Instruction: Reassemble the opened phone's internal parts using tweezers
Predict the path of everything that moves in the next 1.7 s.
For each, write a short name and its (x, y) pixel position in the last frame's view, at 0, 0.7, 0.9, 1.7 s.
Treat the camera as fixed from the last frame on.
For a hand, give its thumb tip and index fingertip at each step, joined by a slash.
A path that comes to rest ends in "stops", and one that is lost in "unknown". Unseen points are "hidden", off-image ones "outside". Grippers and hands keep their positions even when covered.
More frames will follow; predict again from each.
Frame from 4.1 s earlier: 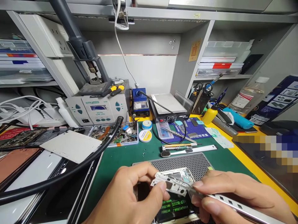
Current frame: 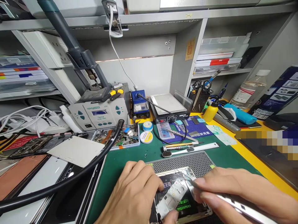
metal tweezers: (226, 198) (229, 159) (218, 146) (236, 137)
white plastic phone bracket: (171, 198) (168, 201) (168, 200) (174, 205)
left hand: (161, 204)/(162, 195) (152, 205)/(158, 199) (153, 204)/(163, 202) (160, 210)/(165, 216)
right hand: (204, 195)/(197, 187) (195, 146)/(189, 145) (189, 137)/(185, 135) (197, 133)/(194, 134)

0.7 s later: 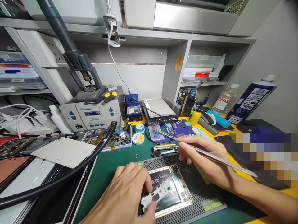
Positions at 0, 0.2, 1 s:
metal tweezers: (205, 154) (198, 144) (212, 137)
left hand: (142, 200)/(147, 194) (142, 198)/(152, 195) (149, 203)/(153, 208)
right hand: (180, 144)/(175, 144) (175, 137)/(173, 136) (183, 134)/(181, 135)

